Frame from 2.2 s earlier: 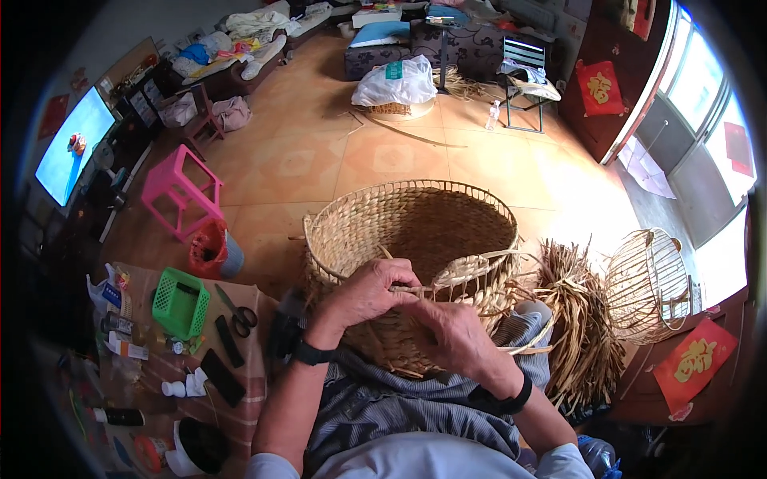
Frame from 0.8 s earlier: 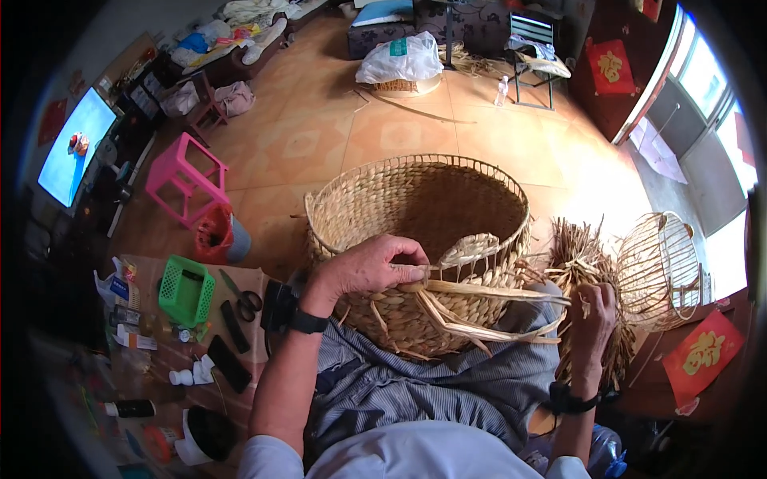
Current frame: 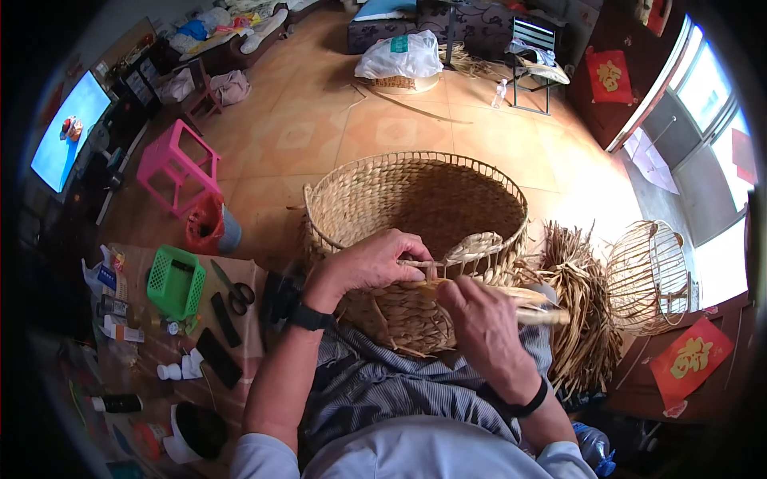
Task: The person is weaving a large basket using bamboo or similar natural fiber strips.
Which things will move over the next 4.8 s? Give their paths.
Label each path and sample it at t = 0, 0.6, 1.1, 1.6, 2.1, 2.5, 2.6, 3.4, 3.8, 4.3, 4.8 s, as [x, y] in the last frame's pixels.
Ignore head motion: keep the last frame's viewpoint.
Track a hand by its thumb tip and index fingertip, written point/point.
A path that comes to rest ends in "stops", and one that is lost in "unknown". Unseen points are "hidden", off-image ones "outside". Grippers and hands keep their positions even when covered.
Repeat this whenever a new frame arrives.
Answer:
working bunch of fiber strips: [503, 295] [517, 304] [490, 295] [504, 298] [520, 292] [504, 295] [490, 295] [514, 300] [510, 299] [524, 297] [504, 295]
left hand: [420, 283]/[426, 270] [433, 284]/[428, 272] [428, 282]/[431, 275] [423, 283]/[428, 275] [421, 282]/[429, 274] [418, 282]/[431, 276] [417, 282]/[430, 276] [429, 276]/[424, 261] [424, 279]/[428, 267] [426, 263]/[424, 266] [444, 266]/[439, 266]
right hand: [448, 309]/[448, 296] [451, 286]/[463, 281] [452, 314]/[457, 305] [449, 313]/[444, 293] [467, 300]/[458, 273] [461, 317]/[459, 292] [458, 326]/[455, 299] [448, 293]/[458, 291] [444, 289]/[450, 290] [446, 297]/[468, 297] [458, 309]/[469, 308]

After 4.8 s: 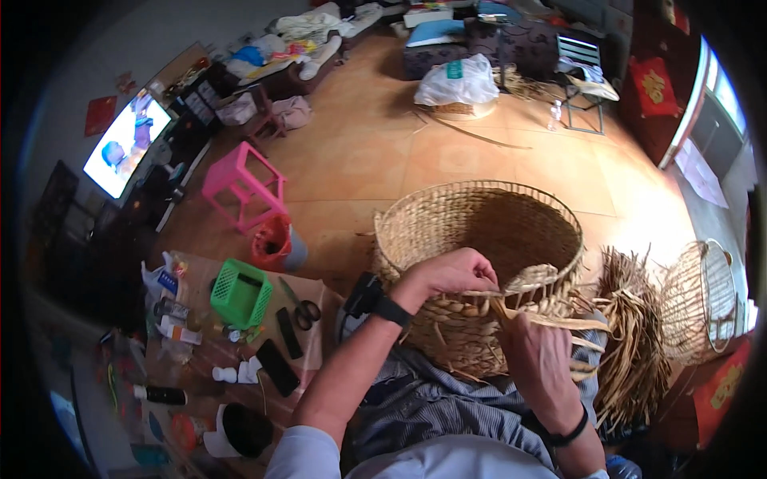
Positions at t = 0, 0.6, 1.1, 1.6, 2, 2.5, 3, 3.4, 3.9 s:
large woven basket: [477, 268] [472, 265] [465, 267] [450, 268] [460, 268] [465, 266] stops
working bunch of fiber strips: [549, 321] [496, 315] [503, 319] [496, 285] [515, 276] [525, 266] [532, 313] [516, 320] [512, 329]
left hand: [494, 293]/[490, 293] [469, 255]/[458, 248] [491, 292]/[467, 252] [495, 299]/[485, 282] [491, 298]/[483, 287] [487, 299]/[482, 286] [497, 298]/[495, 282] [506, 298]/[504, 283] [499, 311]/[501, 308]
right hand: [505, 333]/[515, 333] [511, 263]/[526, 265] [506, 280]/[499, 274] [531, 230]/[537, 233] [554, 192]/[552, 196] [597, 193]/[587, 182] [602, 255]/[607, 233] [537, 312]/[543, 294] [517, 323]/[515, 301]

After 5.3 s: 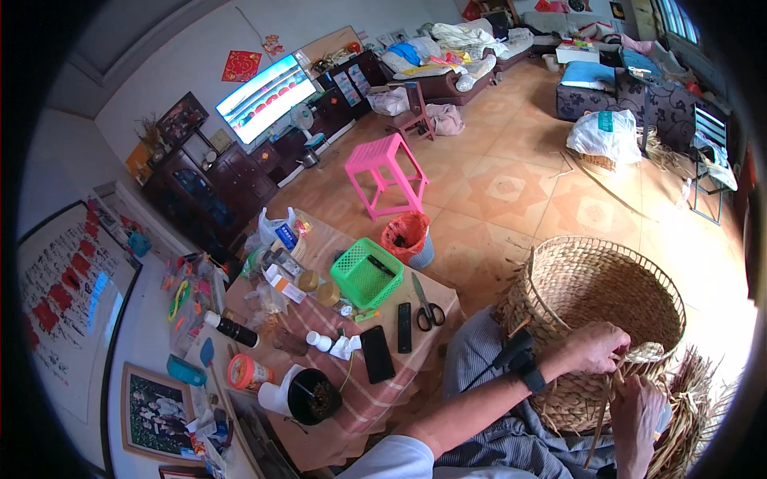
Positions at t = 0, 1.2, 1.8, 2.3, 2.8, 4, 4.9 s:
working bunch of fiber strips: [611, 389] [642, 391] [636, 388] [633, 388] [634, 388] [625, 370] [651, 384]
left hand: [609, 365]/[617, 353] [606, 366]/[612, 352] [599, 366]/[604, 353] [603, 370]/[602, 356] [606, 369]/[607, 356] [609, 362]/[608, 353] [627, 353]/[617, 361]

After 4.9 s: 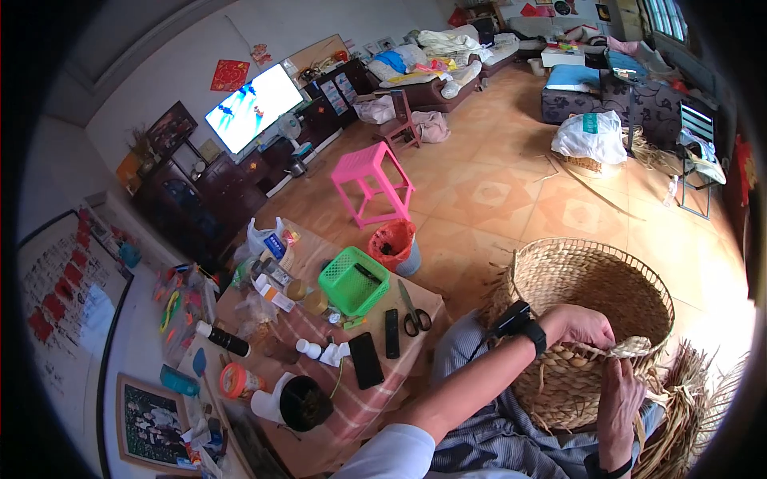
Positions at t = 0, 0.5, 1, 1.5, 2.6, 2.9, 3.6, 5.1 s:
working bunch of fiber strips: [641, 381] [640, 383] [643, 383] [617, 378] [611, 360] [626, 359] [620, 372] [619, 387]
left hand: [615, 352]/[605, 360] [606, 361]/[610, 361] [604, 357]/[602, 357] [606, 328]/[605, 318] [601, 368]/[596, 351] stops
right hand: [611, 375]/[611, 361] [612, 376]/[617, 371] [614, 372]/[617, 368] [631, 330]/[633, 324] [636, 303]/[638, 305] [684, 277]/[682, 279] [648, 330]/[653, 346] [614, 388]/[619, 385]

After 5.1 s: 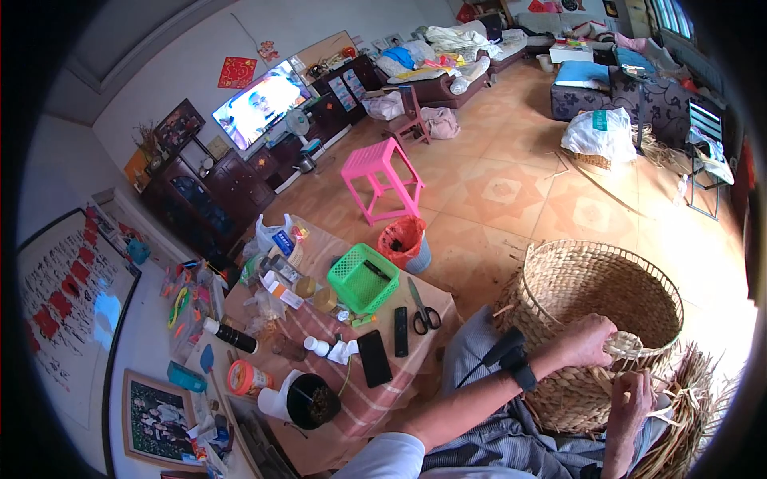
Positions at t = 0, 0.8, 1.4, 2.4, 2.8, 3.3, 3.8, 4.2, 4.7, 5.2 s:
working bunch of fiber strips: [623, 386] [636, 405] [633, 414] [634, 383] [625, 378] [624, 381] [620, 379] [614, 354] [601, 383] [607, 402]
left hand: [605, 362]/[602, 344] [597, 370]/[593, 358] [588, 393]/[589, 381] [588, 371]/[591, 358] [585, 372]/[585, 362] [587, 369]/[592, 352] [587, 366]/[591, 350] [587, 366]/[591, 349] [582, 366]/[579, 350] [580, 368]/[578, 358]
right hand: [619, 386]/[624, 383] [598, 388]/[609, 381] [590, 410]/[602, 404] [601, 387]/[609, 376] [600, 385]/[611, 360] [597, 378]/[604, 362] [596, 373]/[599, 365] [594, 379]/[595, 367] [595, 403]/[589, 398] [641, 433]/[636, 431]

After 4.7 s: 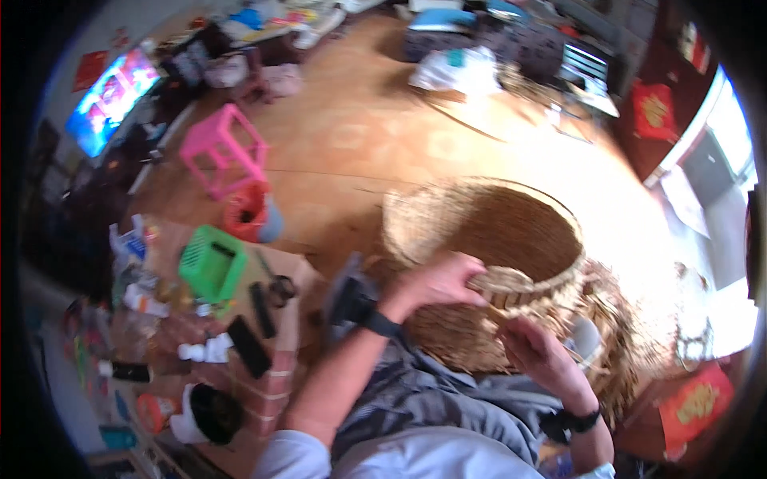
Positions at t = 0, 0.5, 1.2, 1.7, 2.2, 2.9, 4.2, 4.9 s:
working bunch of fiber strips: [509, 319] [523, 337] [529, 322] [523, 320] [553, 315] [519, 300] [515, 312] [509, 327]
left hand: [483, 304]/[474, 288] [480, 308]/[475, 297] [479, 308]/[480, 291] [477, 307]/[479, 291] [495, 309]/[488, 292] [478, 294]/[478, 282] [491, 294]/[493, 292] [488, 288]/[493, 286]
right hand: [510, 342]/[501, 337] [574, 360]/[568, 359] [495, 344]/[501, 328] [472, 348]/[478, 345] [518, 309]/[521, 308] [506, 311]/[518, 311] [506, 322]/[516, 329] [517, 334]/[504, 337]

